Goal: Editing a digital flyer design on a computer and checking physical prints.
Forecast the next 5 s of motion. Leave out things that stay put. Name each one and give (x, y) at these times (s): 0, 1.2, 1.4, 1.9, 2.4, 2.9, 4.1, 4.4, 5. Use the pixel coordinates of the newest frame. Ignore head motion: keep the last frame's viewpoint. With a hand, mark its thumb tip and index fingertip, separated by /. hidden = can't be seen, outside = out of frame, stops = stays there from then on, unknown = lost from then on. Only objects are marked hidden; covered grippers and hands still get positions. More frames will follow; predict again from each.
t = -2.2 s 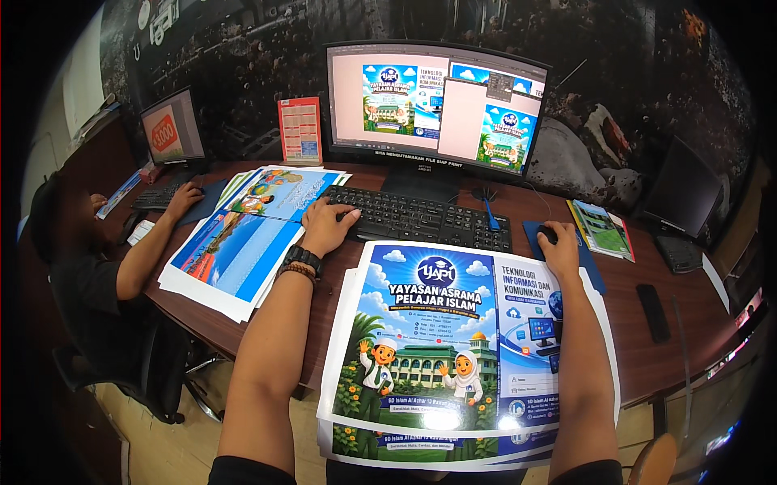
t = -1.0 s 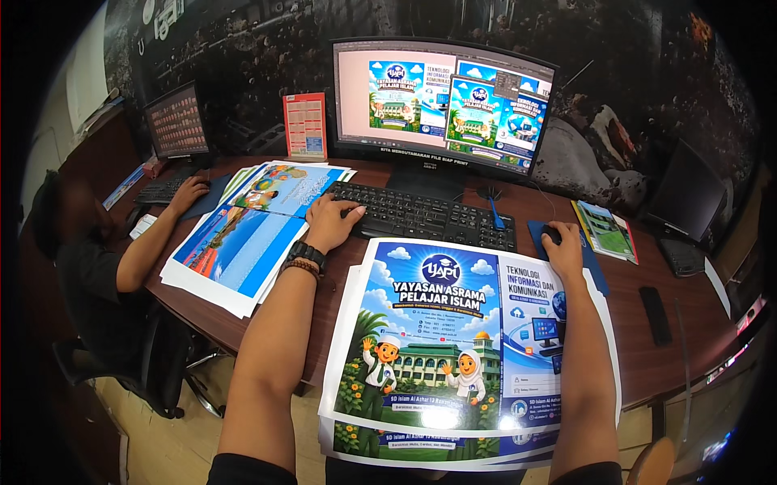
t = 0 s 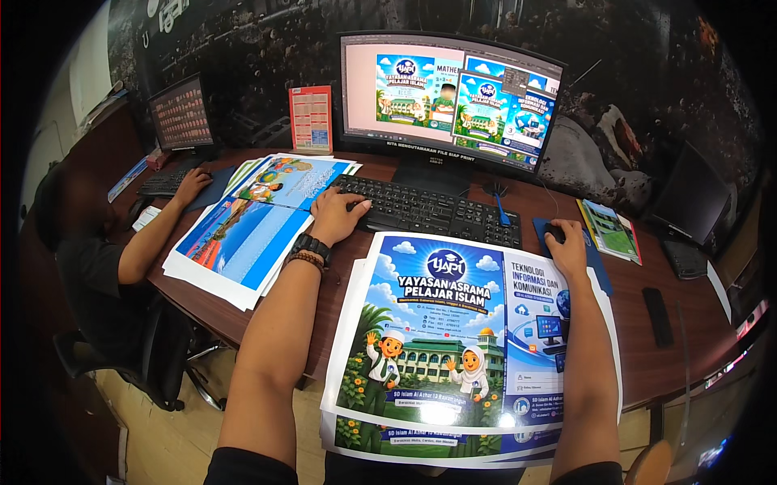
left hand: (368, 205)/(361, 200) (367, 206)/(361, 198) (373, 210)/(365, 197) (360, 212)/(380, 202) (357, 217)/(389, 210) (373, 212)/(376, 196) (371, 211)/(342, 187) stops

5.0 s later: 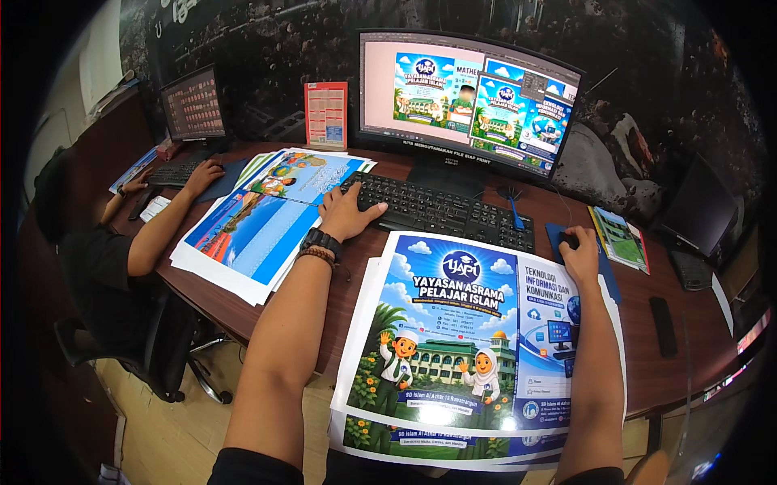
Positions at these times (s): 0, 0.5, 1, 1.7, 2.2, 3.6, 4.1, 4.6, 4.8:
right hand: (566, 245)/(570, 234) (566, 245)/(569, 234) (566, 245)/(571, 232) (562, 241)/(568, 229) (562, 241)/(568, 229) (564, 242)/(569, 231) (564, 242)/(569, 231) (483, 206)/(480, 200) (433, 208)/(437, 199)

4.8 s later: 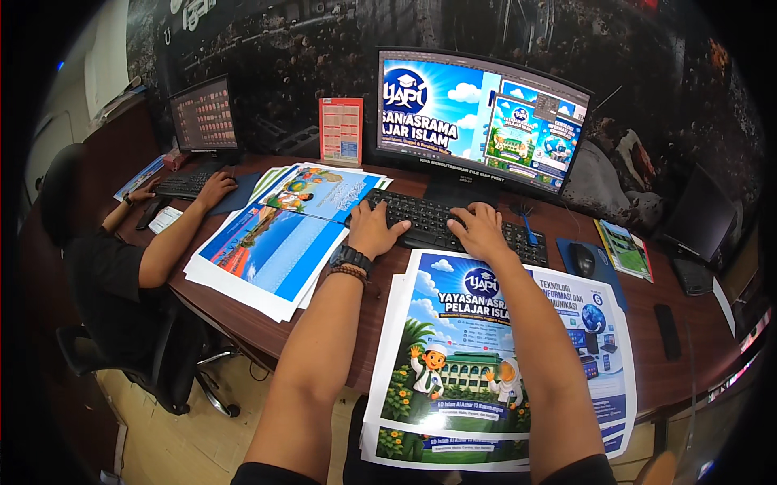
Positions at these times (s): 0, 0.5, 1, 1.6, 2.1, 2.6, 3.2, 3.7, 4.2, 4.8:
stack of printed YAPI cover sheets: (506, 358) (506, 358) (500, 345) (502, 385) (534, 368) (581, 248) (554, 257) (713, 310) (704, 338) (702, 338)
left hand: (407, 227)/(381, 204) (400, 212)/(380, 185) (339, 354)/(327, 365) (352, 383)/(373, 390) (393, 417)/(401, 397) (401, 353)/(399, 318) (407, 319)/(406, 280) (431, 340)/(431, 306) (417, 370)/(412, 346) (434, 352)/(421, 347)
right hand: (450, 224)/(453, 216) (591, 349)/(576, 332) (645, 417)/(612, 427) (636, 419)/(616, 418) (648, 431)/(643, 414) (664, 374)/(665, 350) (637, 375)/(635, 360) (701, 416)/(704, 406) (706, 383)/(704, 381) (710, 393)/(704, 394)

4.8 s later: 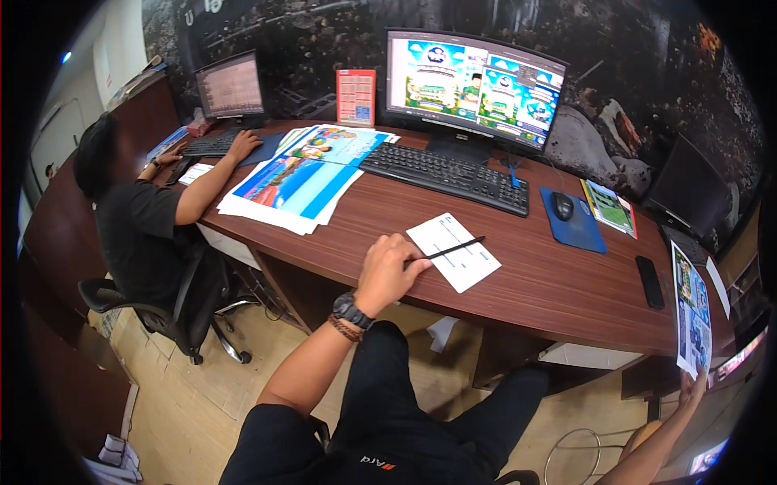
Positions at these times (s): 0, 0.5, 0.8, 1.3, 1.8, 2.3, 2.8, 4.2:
left hand: (427, 263)/(417, 259) (436, 274)/(430, 265) (435, 268)/(428, 258) (400, 166)/(376, 149) (405, 168)/(378, 150) (409, 176)/(395, 164) (405, 179)/(384, 165) (408, 180)/(382, 153)
right hand: (700, 365)/(694, 366) (591, 324)/(593, 310) (488, 287)/(488, 268) (540, 196)/(546, 185) (555, 207)/(563, 193) (555, 208)/(561, 193) (553, 211)/(558, 201) (553, 208)/(560, 201)

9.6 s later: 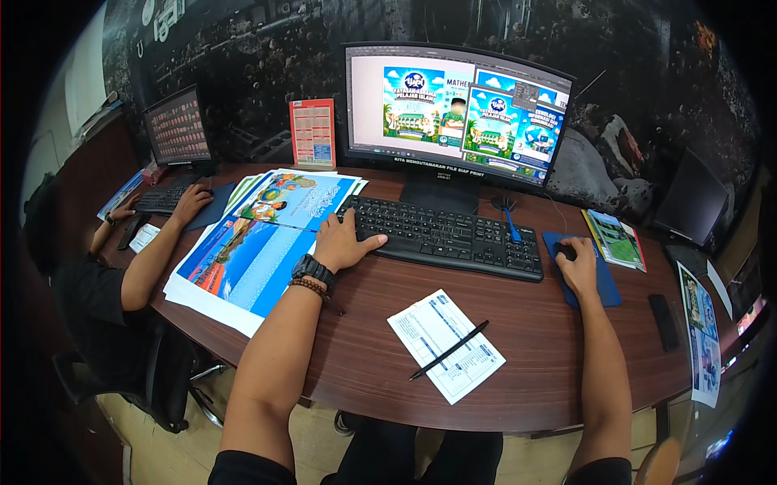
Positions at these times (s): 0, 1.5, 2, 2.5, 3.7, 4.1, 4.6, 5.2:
right hand: (562, 256)/(566, 244) (562, 253)/(567, 241) (544, 242)/(544, 228) (422, 232)/(421, 224) (558, 251)/(567, 237) stops

